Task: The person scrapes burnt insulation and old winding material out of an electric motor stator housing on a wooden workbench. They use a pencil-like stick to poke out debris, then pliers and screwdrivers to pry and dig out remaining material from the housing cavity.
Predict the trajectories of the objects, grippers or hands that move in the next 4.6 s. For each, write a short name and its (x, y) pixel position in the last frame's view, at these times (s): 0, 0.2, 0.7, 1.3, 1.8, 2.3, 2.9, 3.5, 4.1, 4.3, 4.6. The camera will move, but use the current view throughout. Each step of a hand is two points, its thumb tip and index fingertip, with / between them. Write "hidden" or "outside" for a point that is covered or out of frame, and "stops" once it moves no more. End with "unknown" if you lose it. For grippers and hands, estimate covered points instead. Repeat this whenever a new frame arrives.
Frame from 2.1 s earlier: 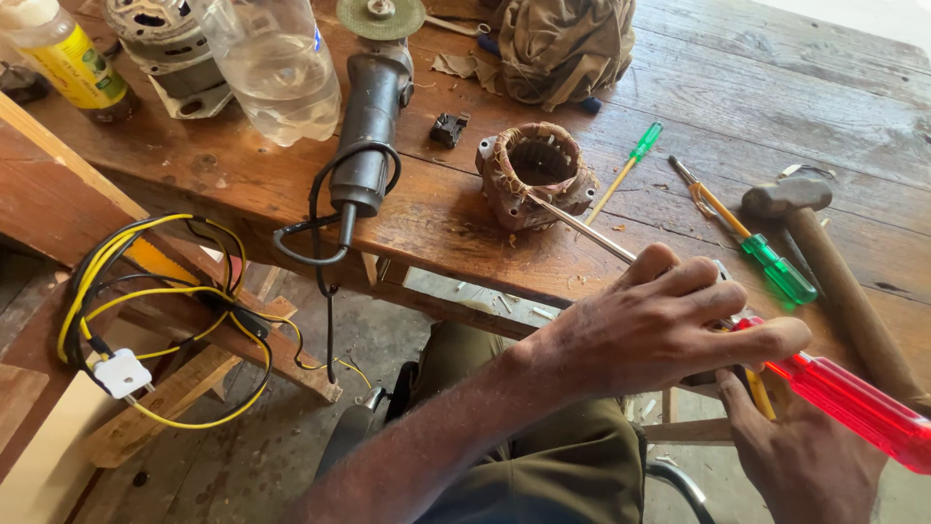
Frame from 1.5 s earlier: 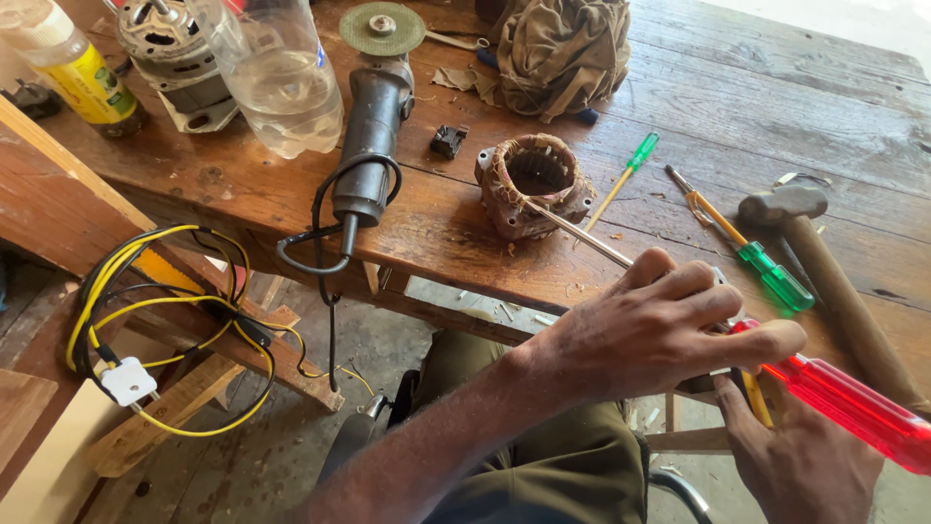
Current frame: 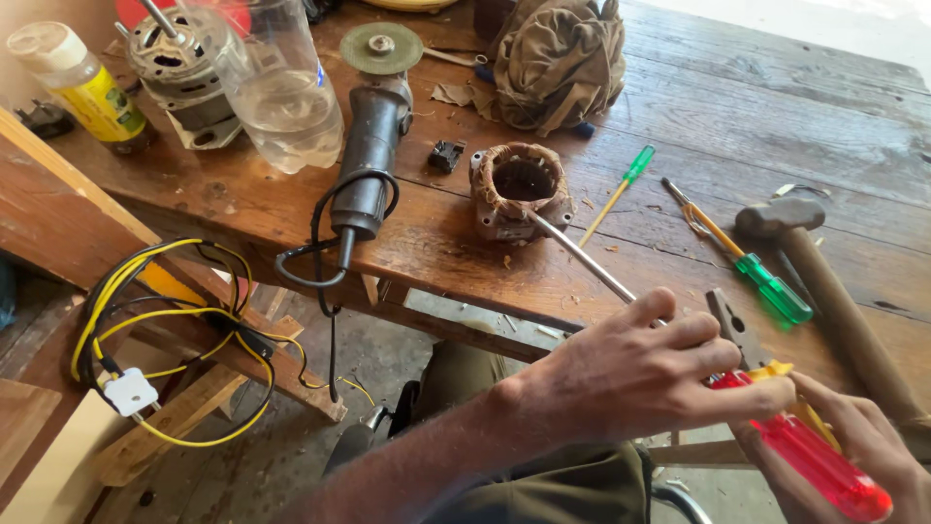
large red-handled screwdriver: (716, 371) (732, 339) (712, 259) (714, 253) (717, 362) (710, 384) (676, 391) (684, 386) (680, 389) (684, 397) (656, 390)
yellow-handled pliers: (774, 376) (761, 383) (736, 342) (731, 305) stops
motor stator housing: (521, 192) (521, 192) (521, 192) (521, 192) (546, 210) (555, 205) (561, 212) (564, 220) (555, 227) stops
left hand: (714, 392)/(779, 387) (729, 345)/(760, 318) (682, 255)/(718, 228) (688, 253)/(732, 180) (570, 169)/(537, 153) (572, 242)/(567, 231) (564, 227)/(557, 230) (570, 204)/(567, 187) (601, 178)/(589, 194) stops
right hand: (743, 432)/(788, 377) (735, 396)/(770, 356) (778, 310)/(790, 287) (743, 329)/(742, 308) (755, 439)/(777, 402) (745, 449)/(766, 415) (711, 448)/(731, 412) (723, 449)/(743, 410) (721, 447)/(731, 411) (719, 455)/(733, 423) (692, 453)/(695, 422)

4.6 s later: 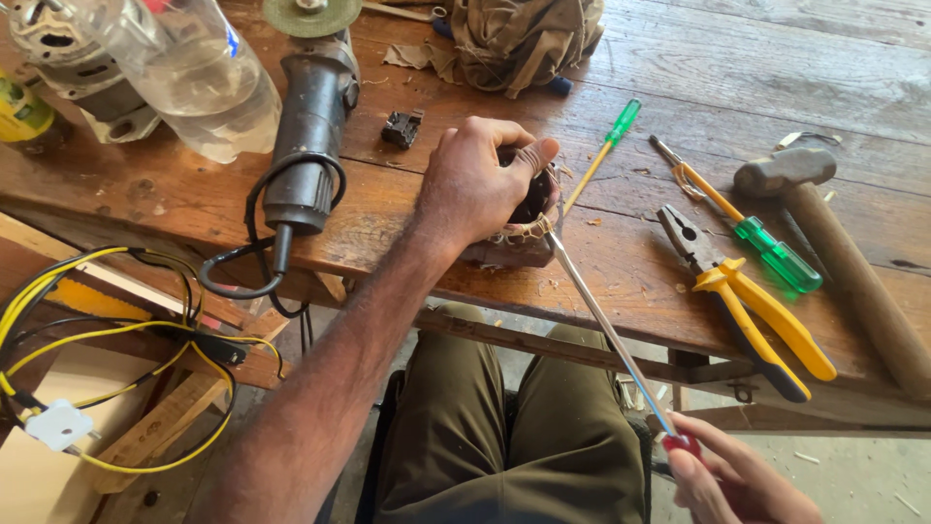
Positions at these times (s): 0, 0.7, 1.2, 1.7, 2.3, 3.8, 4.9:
large red-handled screwdriver: (643, 387) (629, 381) (646, 409) (645, 215) (624, 172) stops
yellow-handled pliers: (726, 281) (726, 281) (726, 281) (726, 281) (687, 335) (597, 322) (581, 343)
thin green-handled screwdriver with yellow shaft: (602, 154) (602, 154) (602, 154) (583, 134) (573, 112) stops
left hand: (556, 148)/(545, 163) (560, 155)/(547, 170) (574, 155)/(560, 175) (577, 152)/(560, 171) (553, 142)/(546, 162) stops
right hand: (683, 460)/(688, 423) (650, 444)/(661, 410) (667, 450)/(667, 417) (670, 303)/(684, 265) (677, 371)/(656, 370) (598, 362)/(590, 340) (544, 363)/(559, 360)

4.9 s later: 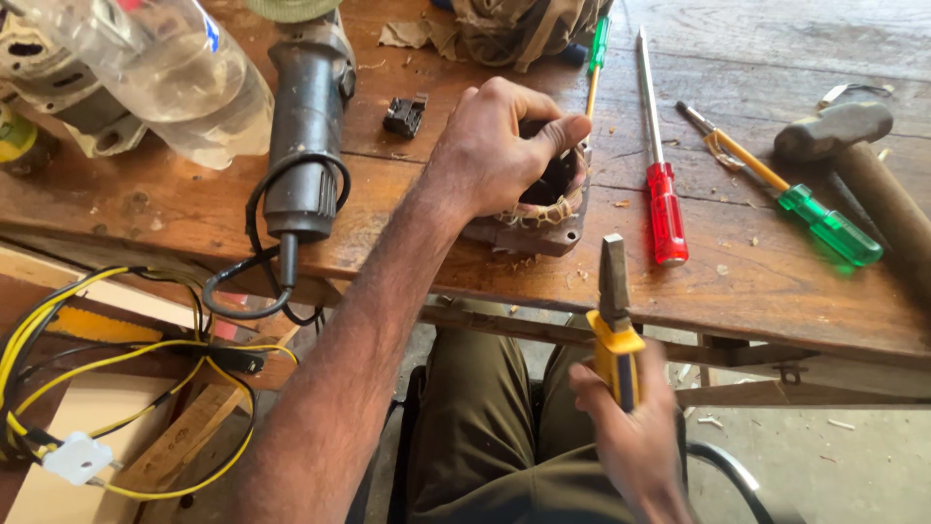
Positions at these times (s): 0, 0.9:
yellow-handled pliers: (618, 338) (754, 350)
motor stator housing: (538, 194) (528, 167)
left hand: (589, 127)/(576, 149) (689, 204)/(688, 190)
right hand: (586, 370)/(601, 364) (765, 398)/(730, 415)

